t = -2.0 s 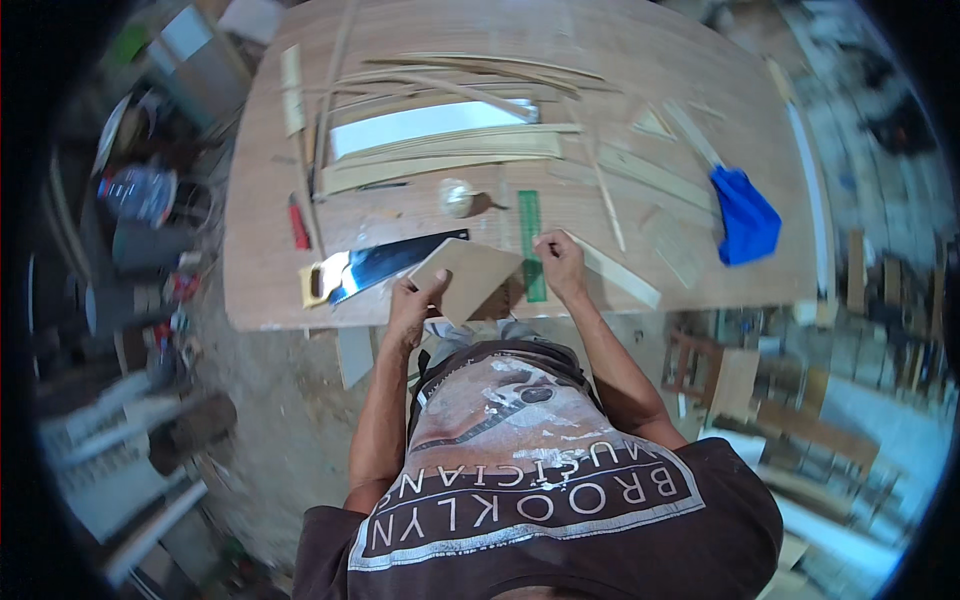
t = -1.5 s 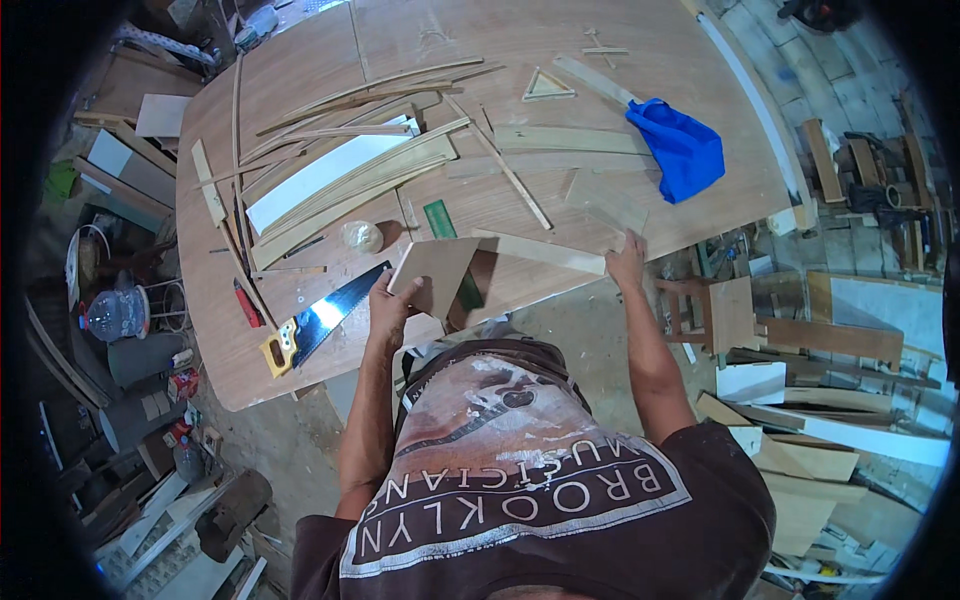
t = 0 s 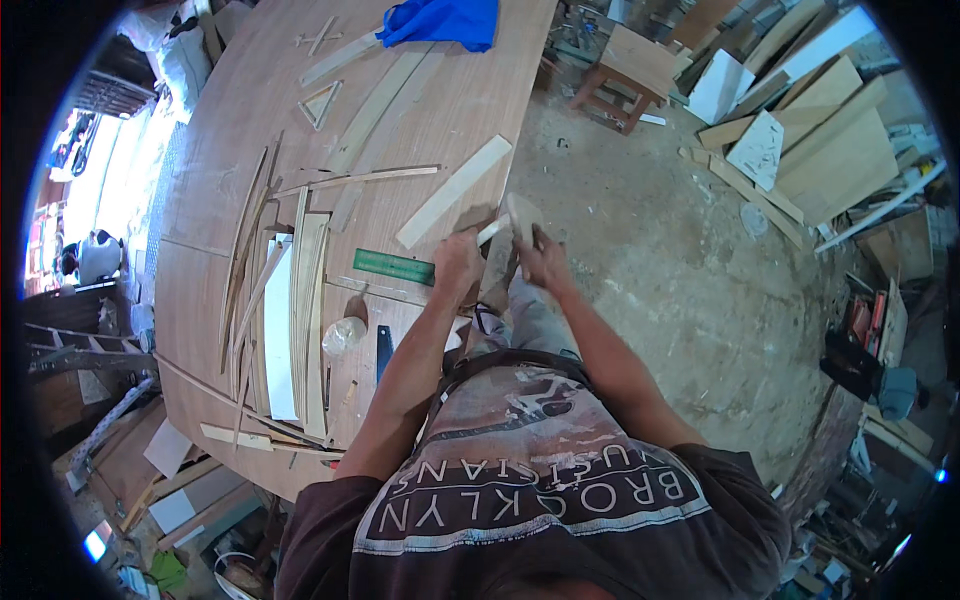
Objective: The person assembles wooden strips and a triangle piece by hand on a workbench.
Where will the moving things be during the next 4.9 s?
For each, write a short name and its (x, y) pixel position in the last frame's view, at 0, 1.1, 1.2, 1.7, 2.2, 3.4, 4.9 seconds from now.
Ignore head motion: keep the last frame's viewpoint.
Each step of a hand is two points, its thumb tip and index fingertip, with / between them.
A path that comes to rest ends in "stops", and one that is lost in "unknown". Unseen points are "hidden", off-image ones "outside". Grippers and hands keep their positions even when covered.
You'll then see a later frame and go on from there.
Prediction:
angled plywood piece: (494, 247) (501, 228) (503, 234) (525, 232) (517, 233) (522, 235) (508, 254)
wooden sanding block: (523, 220) (574, 197) (543, 202) (574, 185) (550, 186) (537, 193) (534, 186)
left hand: (474, 251)/(475, 242) (493, 264)/(492, 234) (500, 262)/(500, 234) (517, 266)/(515, 230) (516, 267)/(519, 230) (529, 209)/(522, 185) (515, 249)/(526, 226)
right hand: (517, 249)/(537, 224) (553, 240)/(568, 207) (543, 251)/(557, 211) (556, 244)/(562, 203) (546, 244)/(554, 201) (543, 211)/(547, 184) (550, 238)/(560, 187)

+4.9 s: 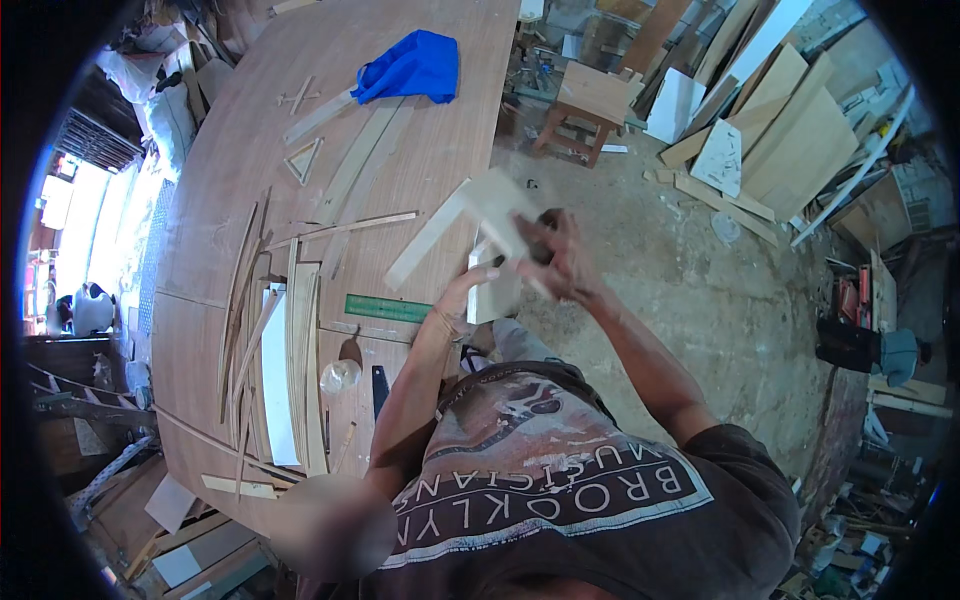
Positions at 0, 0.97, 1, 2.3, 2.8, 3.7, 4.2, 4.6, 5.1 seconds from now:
angled plywood piece: (487, 282) (489, 281) (493, 277) (477, 285) (479, 250) (501, 254) (513, 254) (508, 262) (495, 265)
wooden sanding block: (504, 214) (494, 240) (504, 228) (518, 176) (503, 234) (503, 205) (520, 194) (518, 174) (497, 203)
left hand: (493, 275)/(502, 256) (501, 297)/(490, 253) (502, 300)/(492, 252) (436, 261)/(481, 253) (511, 289)/(466, 230) (511, 302)/(471, 233) (519, 299)/(484, 234) (515, 310)/(483, 241) (508, 308)/(468, 241)
right hand: (524, 261)/(528, 213) (529, 270)/(526, 229) (529, 264)/(527, 224) (514, 201)/(531, 176) (521, 251)/(524, 226) (512, 221)/(529, 198) (517, 216)/(530, 200) (516, 187)/(536, 174) (494, 223)/(515, 195)

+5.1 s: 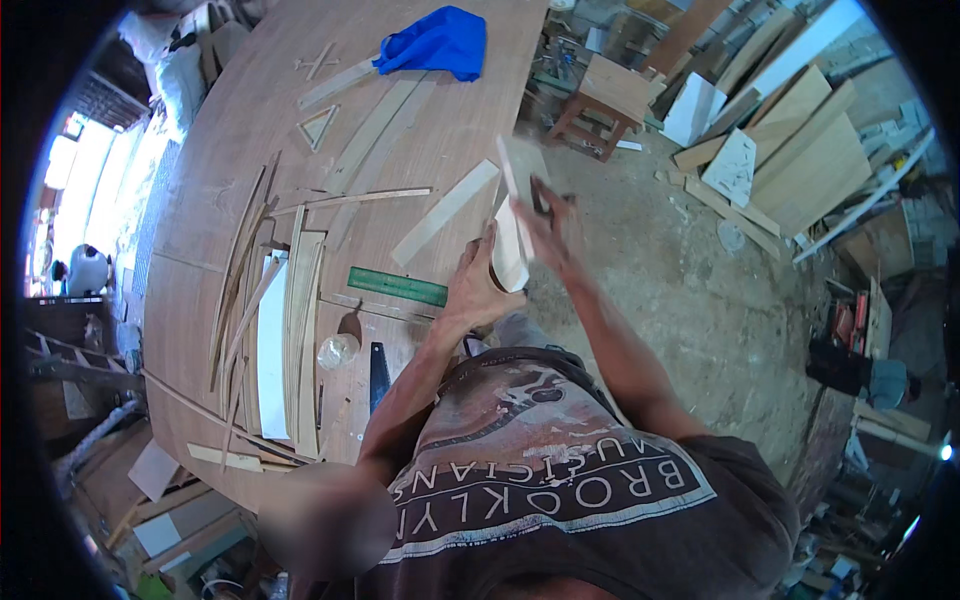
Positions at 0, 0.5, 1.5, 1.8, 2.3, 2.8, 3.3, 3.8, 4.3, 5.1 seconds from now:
angled plywood piece: (510, 250) (510, 264) (490, 272) (486, 254) (462, 258) (443, 268) (434, 266) (421, 251) (421, 282) (463, 261)
wooden sanding block: (523, 187) (512, 196) (514, 173) (528, 171) (541, 183) (483, 143) (449, 128) (458, 125) stops
left hand: (519, 294)/(484, 223) (521, 298)/(490, 227) (470, 262)/(501, 260) (441, 248)/(490, 238) (424, 250)/(478, 231) (415, 262)/(412, 262) (398, 278)/(410, 281) (407, 275)/(395, 284) (393, 328)/(396, 323) (271, 453)/(275, 461)
right hand: (514, 208)/(536, 183) (503, 230)/(526, 192) (507, 226)/(524, 183) (508, 227)/(524, 190) (536, 215)/(555, 180) (493, 167)/(502, 134) (463, 153)/(453, 134) (413, 216)/(415, 220) (420, 252)/(413, 252) (476, 262)/(482, 241)

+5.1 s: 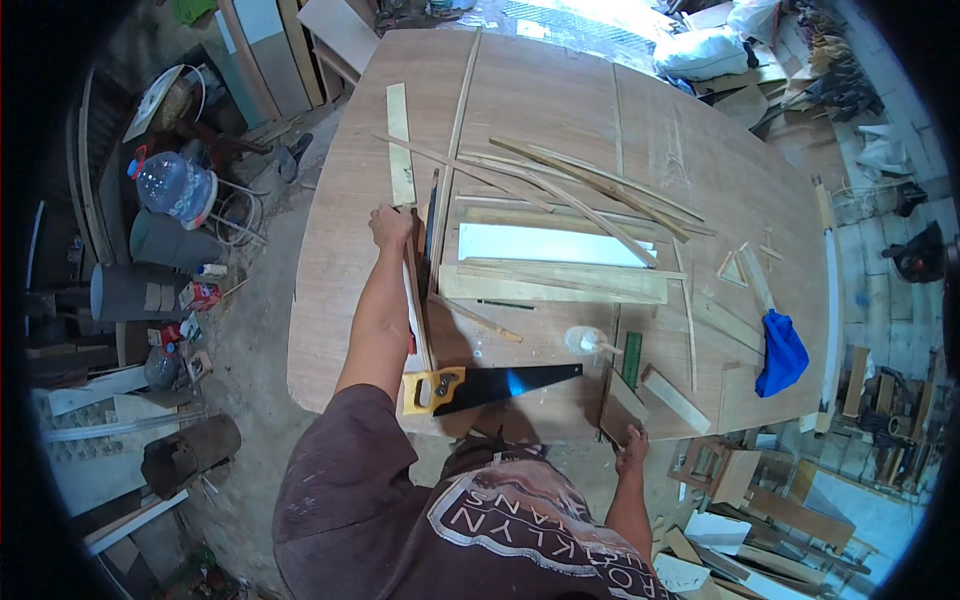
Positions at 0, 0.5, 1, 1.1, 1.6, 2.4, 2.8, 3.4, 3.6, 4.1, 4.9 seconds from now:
angled plywood piece: (622, 409) (624, 411) (623, 400) (621, 396) (607, 390) (617, 401) stops
pale wood slat with black marking: (399, 144) (403, 128) (362, 149) (344, 155) (322, 260) (316, 285) (670, 385) (686, 382) stops
long thin wooden stick: (447, 162) (447, 162) (443, 166) (440, 173) (430, 212) (440, 223) (440, 223) (440, 223) (440, 223) (440, 223) (398, 203)
left hand: (408, 208)/(393, 210) (413, 189)/(387, 186) (344, 205)/(336, 194) (328, 218)/(322, 206) (308, 304)/(303, 312) (338, 376)/(307, 367) (571, 425)/(570, 392) (490, 313)/(490, 302) (482, 300)/(476, 278) (478, 301)/(480, 253) (476, 220)/(458, 210)
right hand: (630, 426)/(639, 422) (618, 426)/(639, 423) (620, 416)/(639, 408) (620, 413)/(639, 405) (620, 406)/(637, 391) (656, 381)/(659, 370) (645, 377)/(649, 360) (690, 380)/(683, 379) (677, 376)/(669, 379) (671, 367)/(666, 373) (658, 384)/(655, 388)

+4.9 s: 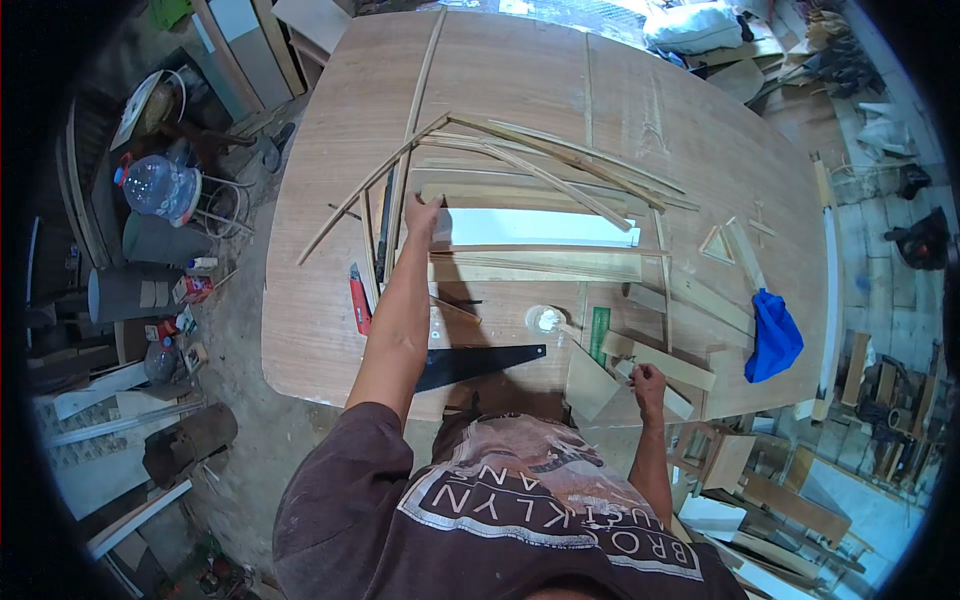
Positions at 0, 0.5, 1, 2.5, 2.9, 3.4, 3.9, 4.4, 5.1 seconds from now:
long wide plywood plank: (537, 268) (537, 268) (537, 268) (521, 251) (544, 234) (647, 341) (649, 366) (657, 363) (665, 372)
blue cloth bag: (774, 336) (774, 336) (774, 336) (774, 336) (774, 336) (774, 336) (774, 336) (774, 336) (807, 358)
left hand: (448, 197)/(430, 187) (453, 195)/(438, 191) (439, 175)/(431, 171) (407, 240)/(411, 243) (385, 200)/(394, 199) (496, 335)/(498, 331) (601, 354)/(596, 357) (589, 342)/(574, 340) (620, 384)/(617, 360)
right hand: (638, 367)/(635, 371) (646, 379)/(643, 380) (623, 443)/(621, 443) (619, 420)/(619, 420) (641, 416)/(640, 415) (693, 394)/(731, 361) (688, 400)/(698, 369) (743, 357)/(766, 336) (768, 345)/(782, 331)

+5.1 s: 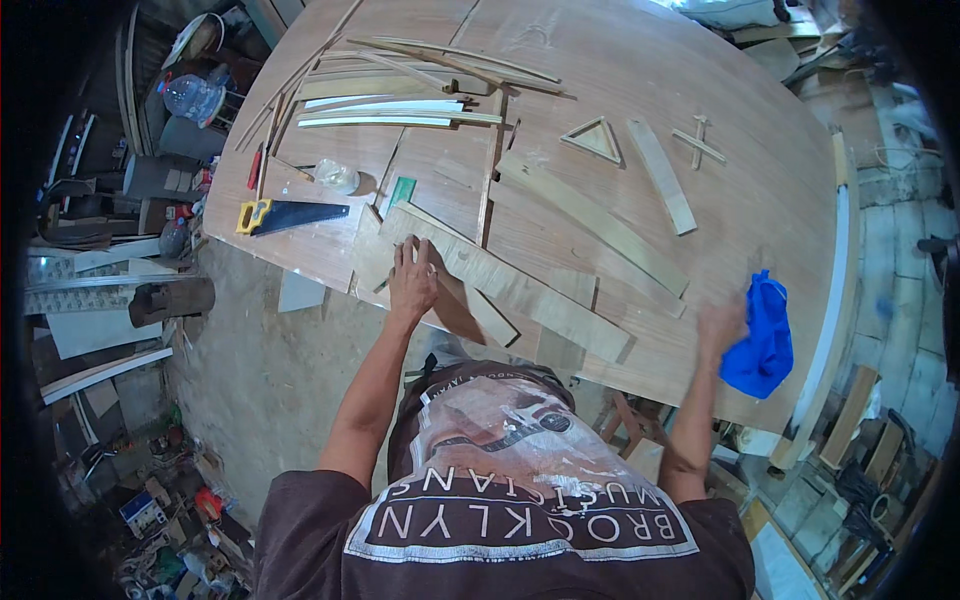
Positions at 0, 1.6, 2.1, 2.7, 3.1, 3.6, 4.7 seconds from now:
pale wood slat with black marking: (458, 247) (458, 247) (458, 247) (488, 266) (509, 264) (573, 263) (562, 283)
long wide plywood plank: (510, 285) (565, 274) (594, 276) (623, 263) stops
short pale wood slat: (482, 312) (482, 312) (482, 312) (482, 312) (482, 312) (469, 288) (457, 276)
left hand: (431, 274)/(424, 242) (454, 275)/(462, 250) (452, 269)/(464, 244) (464, 264)/(480, 241) (478, 268)/(481, 244) (448, 282)/(441, 265) (453, 253)/(415, 228)
right hand: (697, 304)/(725, 291) (625, 258)/(635, 228) (601, 306)/(611, 265) (600, 294)/(610, 252) (578, 305)/(581, 271) (624, 328)/(636, 298) (597, 320)/(604, 289)

